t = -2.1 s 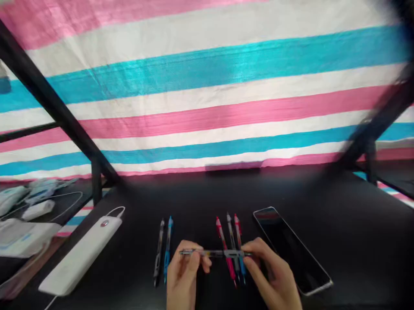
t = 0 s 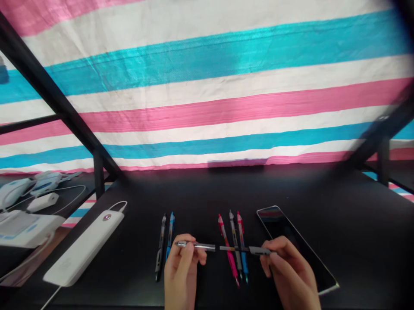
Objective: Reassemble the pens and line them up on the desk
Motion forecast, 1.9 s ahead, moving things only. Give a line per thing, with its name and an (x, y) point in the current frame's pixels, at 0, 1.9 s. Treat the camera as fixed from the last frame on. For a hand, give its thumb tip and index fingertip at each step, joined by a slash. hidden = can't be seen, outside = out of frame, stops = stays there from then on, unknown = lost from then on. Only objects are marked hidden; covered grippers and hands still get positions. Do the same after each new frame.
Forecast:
left hand: (190, 242)/(194, 242) (197, 247)/(203, 244)

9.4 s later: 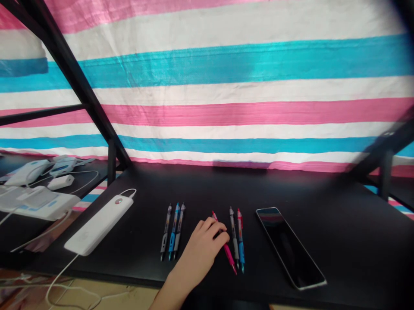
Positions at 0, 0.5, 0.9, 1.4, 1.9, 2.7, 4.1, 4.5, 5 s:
pink pen with pink grip: (224, 243) (225, 243) (223, 241) (218, 230) (216, 234) (219, 236) (219, 232) (218, 230) (235, 229)
left hand: (219, 239)/(227, 243) (218, 239)/(227, 244) (215, 237)/(226, 241) (211, 229)/(224, 230) (215, 231)/(221, 234) (200, 230)/(195, 223) (195, 231)/(190, 226) (194, 231)/(187, 223) (189, 232)/(183, 228)

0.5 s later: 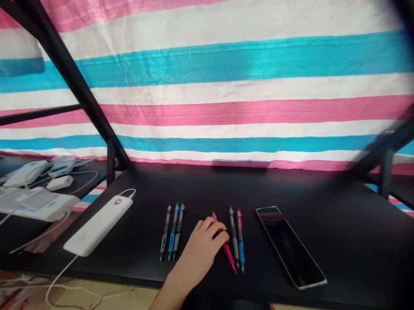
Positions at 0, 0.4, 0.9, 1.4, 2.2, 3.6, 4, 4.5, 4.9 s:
pink pen with pink grip: (224, 243) (223, 240) (218, 230) (216, 234) (219, 236) (218, 232) (218, 230) (235, 228) (226, 233)
left hand: (218, 239)/(227, 244) (215, 236)/(226, 240) (211, 229)/(223, 229) (214, 231)/(220, 234) (200, 230)/(194, 223) (194, 231)/(189, 226) (193, 231)/(187, 223) (189, 232)/(183, 228) (189, 231)/(183, 226)

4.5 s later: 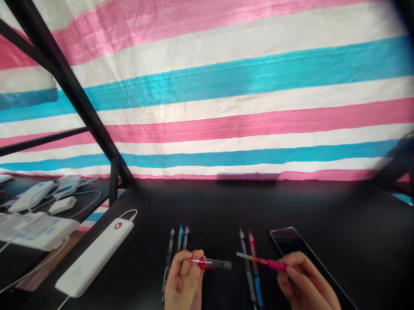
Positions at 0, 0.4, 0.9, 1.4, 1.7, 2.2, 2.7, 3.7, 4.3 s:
pink pen with pink grip: (249, 258) (239, 265) (238, 267) (235, 266) (231, 264) (231, 264) (227, 263) stops

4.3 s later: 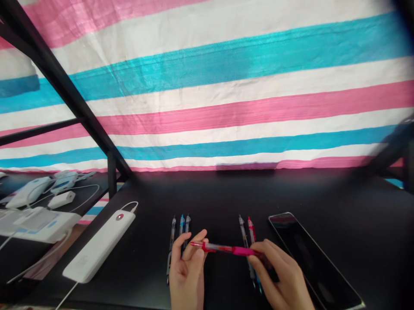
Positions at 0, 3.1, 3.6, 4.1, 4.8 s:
pink pen with pink grip: (224, 249) (203, 220) (194, 222) (196, 234) (196, 234)
black pen with grey grip: (246, 244) (246, 244) (246, 244) (246, 246) (228, 251)
left hand: (199, 247)/(189, 237) (201, 250)/(211, 229) (207, 255)/(216, 244) (245, 270)/(252, 265) (240, 267)/(251, 269)

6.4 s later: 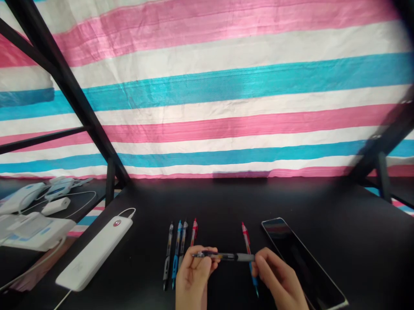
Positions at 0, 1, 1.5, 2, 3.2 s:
black pen with grey grip: (228, 257) (222, 257) (220, 261) (227, 254) (235, 252)

